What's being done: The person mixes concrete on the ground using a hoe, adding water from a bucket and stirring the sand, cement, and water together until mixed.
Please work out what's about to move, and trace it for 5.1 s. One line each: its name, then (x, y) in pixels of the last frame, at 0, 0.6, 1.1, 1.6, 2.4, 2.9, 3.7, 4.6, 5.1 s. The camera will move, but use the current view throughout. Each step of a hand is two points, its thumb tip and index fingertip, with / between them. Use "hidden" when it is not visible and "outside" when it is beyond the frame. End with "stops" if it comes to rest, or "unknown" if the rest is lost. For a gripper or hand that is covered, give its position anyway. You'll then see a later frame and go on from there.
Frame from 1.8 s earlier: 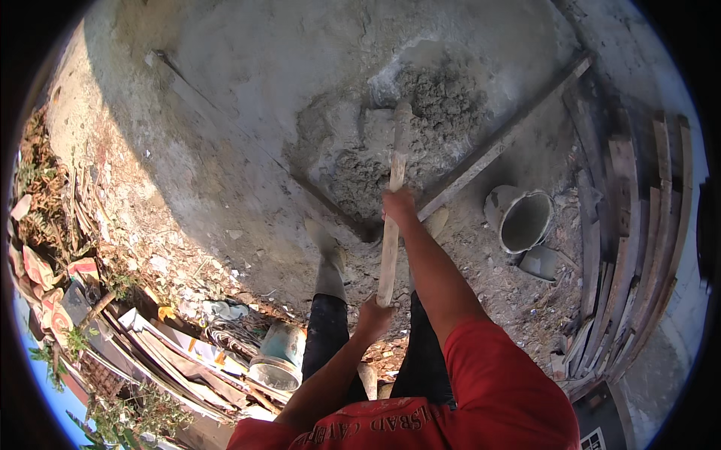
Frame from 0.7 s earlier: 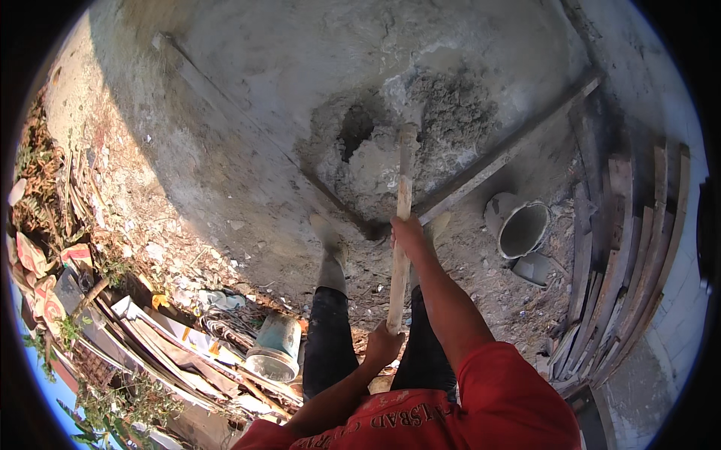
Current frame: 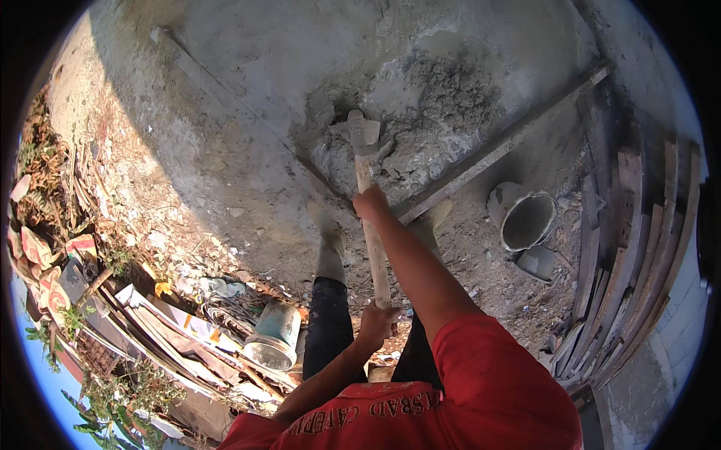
hoe with wooden handle: (365, 183) (406, 180) (368, 208) (379, 176) (384, 202) (335, 220) (393, 167) (399, 159) (399, 159)
left hand: (395, 307)/(385, 307) (356, 291)/(350, 284) (312, 316)/(307, 311) (380, 306)/(372, 299) (312, 308)/(308, 298) (303, 339)/(297, 331) (440, 283)/(432, 275) (417, 386)/(398, 373) (427, 375)/(398, 371)
right hand: (353, 194)/(364, 191) (389, 183)/(394, 187) (347, 221)/(351, 224) (372, 192)/(382, 191) (367, 207)/(366, 213) (324, 237)/(329, 239) (400, 174)/(408, 169) (497, 283)/(499, 269) (525, 315)/(528, 306)

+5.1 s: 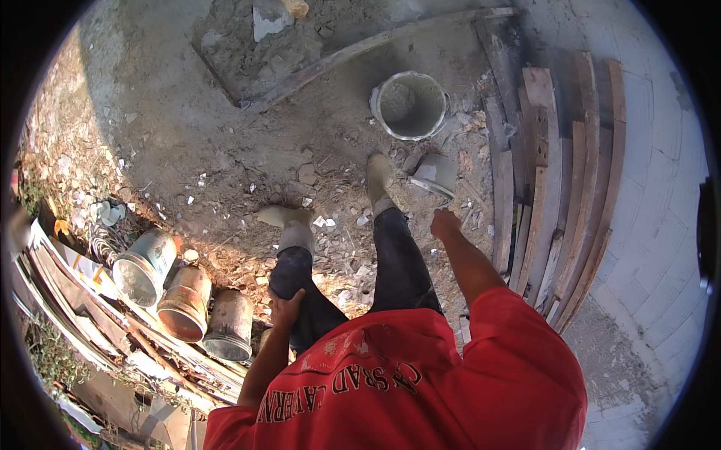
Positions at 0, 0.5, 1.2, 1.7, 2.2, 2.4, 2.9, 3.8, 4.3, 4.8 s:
small gray plastic pail: (435, 174) (442, 167) (259, 255) (154, 275) (120, 288) (134, 286) (142, 268) (134, 242) (364, 91) outside
left hand: (303, 291)/(267, 286) (324, 283)/(287, 281) (249, 304)/(234, 288) (152, 357)/(151, 347) (243, 328)/(261, 305) (255, 294)/(261, 273) (252, 241)/(257, 224) (288, 348)/(288, 341) (227, 339)/(230, 335) (228, 329)/(231, 326)
right hand: (435, 220)/(438, 212) (442, 185)/(443, 180) (307, 281)/(320, 248) (133, 274)/(131, 255) (116, 287)/(104, 293) (125, 281)/(116, 291) (133, 268)/(123, 272) (150, 253)/(154, 238) (398, 123)/(390, 109) (488, 22)/(495, 23)

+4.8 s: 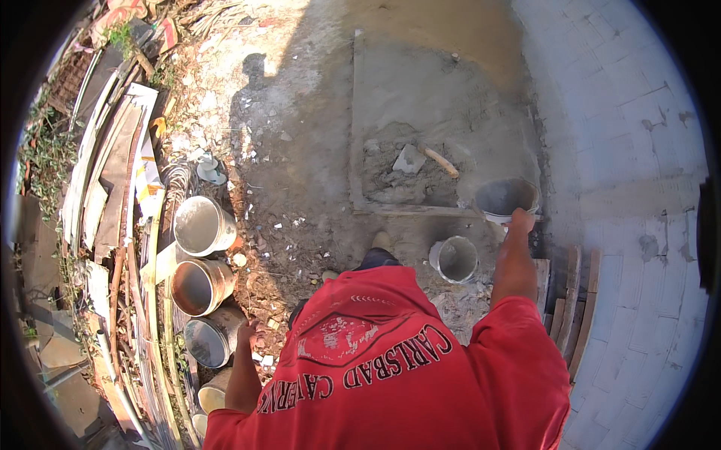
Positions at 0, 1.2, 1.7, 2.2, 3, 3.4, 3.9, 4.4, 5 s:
hoe with wooden handle: (431, 155) (431, 155) (431, 155) (431, 155) (431, 155) (415, 186) (376, 161) (406, 183) (389, 182)
small gray plastic pail: (506, 204) (465, 230) (260, 206) (176, 232) (217, 216) stops
left hand: (258, 320)/(259, 321) (347, 215)/(339, 214) (252, 232)/(253, 230) (232, 218)/(224, 224) (435, 169)/(426, 180) (394, 233)/(387, 236) (392, 218)/(385, 224) (415, 244)/(405, 253) (424, 222)/(422, 225)
right hand: (514, 216)/(517, 218) (467, 233)/(475, 227) (280, 203)/(287, 189) (413, 271)/(417, 268) (442, 187)/(436, 197) (407, 181)/(404, 186) (377, 168)/(380, 173) (398, 187)/(399, 193) (383, 196)/(386, 200)

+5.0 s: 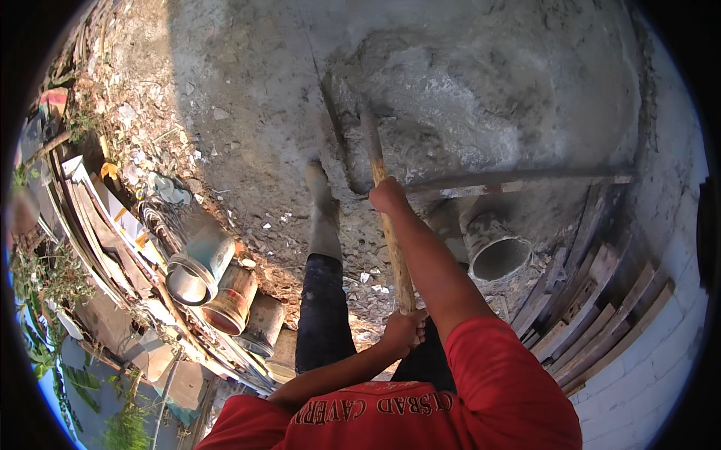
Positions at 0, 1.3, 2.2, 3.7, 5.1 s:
hoe with wooden handle: (381, 180) (393, 191) (485, 106) (426, 205) (473, 249)
left hand: (428, 310)/(421, 317) (274, 284)/(269, 276) (410, 224)/(404, 213) (393, 341)/(381, 338) (372, 194)/(376, 185)
right hand: (380, 188)/(388, 187) (377, 186)/(376, 192) (478, 103)/(482, 109) (415, 215)/(417, 218) (442, 256)/(445, 257)

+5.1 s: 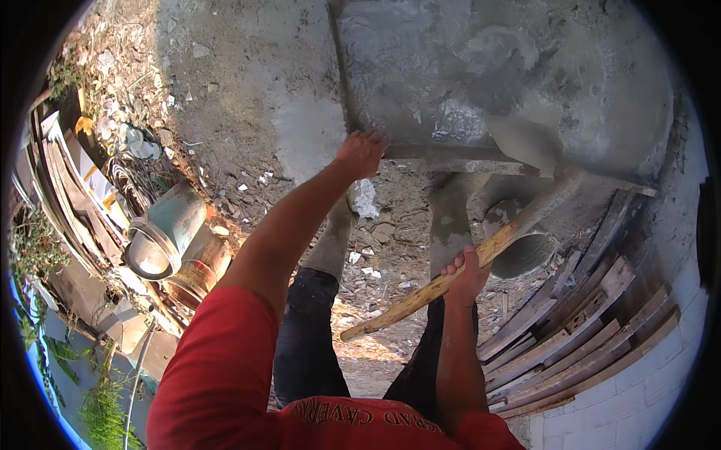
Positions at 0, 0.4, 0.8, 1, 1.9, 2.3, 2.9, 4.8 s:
hoe with wooden handle: (498, 242) (496, 214) (492, 207) (491, 201) (580, 51) (490, 96) (491, 72) (573, 44)
left hand: (379, 156)/(385, 144) (370, 161)/(377, 144) (366, 159)/(368, 136) (357, 165)/(361, 153) (458, 204)/(435, 190) (406, 282)/(390, 274) (455, 272)/(443, 275) (497, 242)/(480, 242)
right hand: (470, 247)/(472, 249) (470, 230)/(472, 231) (470, 218)/(471, 221) (468, 216)/(469, 219) (562, 40)/(559, 45) (477, 92)/(480, 102) (480, 81)/(487, 88) (563, 35)/(563, 45)

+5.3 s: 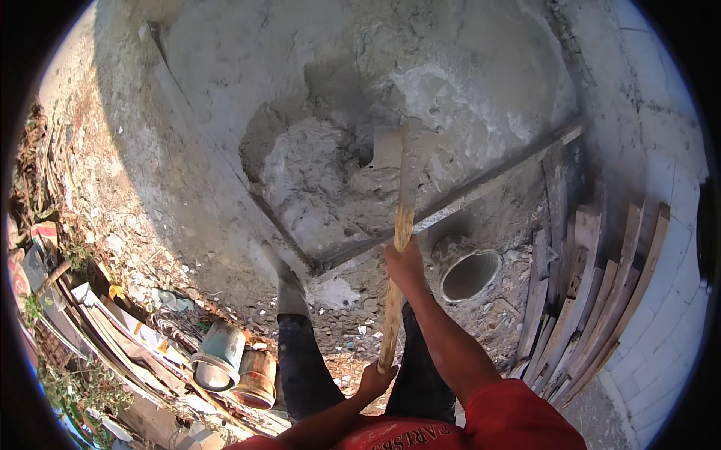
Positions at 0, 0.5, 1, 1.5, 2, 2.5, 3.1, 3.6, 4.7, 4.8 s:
hoe with wooden handle: (403, 225) (400, 145) (457, 106) (411, 182) (507, 158) (412, 213) (410, 122) (395, 221) (357, 212) (364, 192)
left hand: (397, 361)/(389, 359) (404, 292)/(399, 294) (415, 248)/(404, 244) (389, 324)/(380, 324) (441, 246)/(432, 240) (304, 297)/(294, 284) (389, 255)/(379, 253) (394, 339)/(377, 331) (329, 323)/(323, 322) (339, 310)/(333, 307)
right hand: (391, 238)/(399, 234) (389, 153)/(398, 156) (443, 105)/(447, 111) (401, 187)/(410, 190) (501, 146)/(499, 152) (401, 201)/(398, 206) (402, 120)/(405, 126) (385, 213)/(385, 218) (343, 215)/(349, 218) (346, 198)/(353, 200)

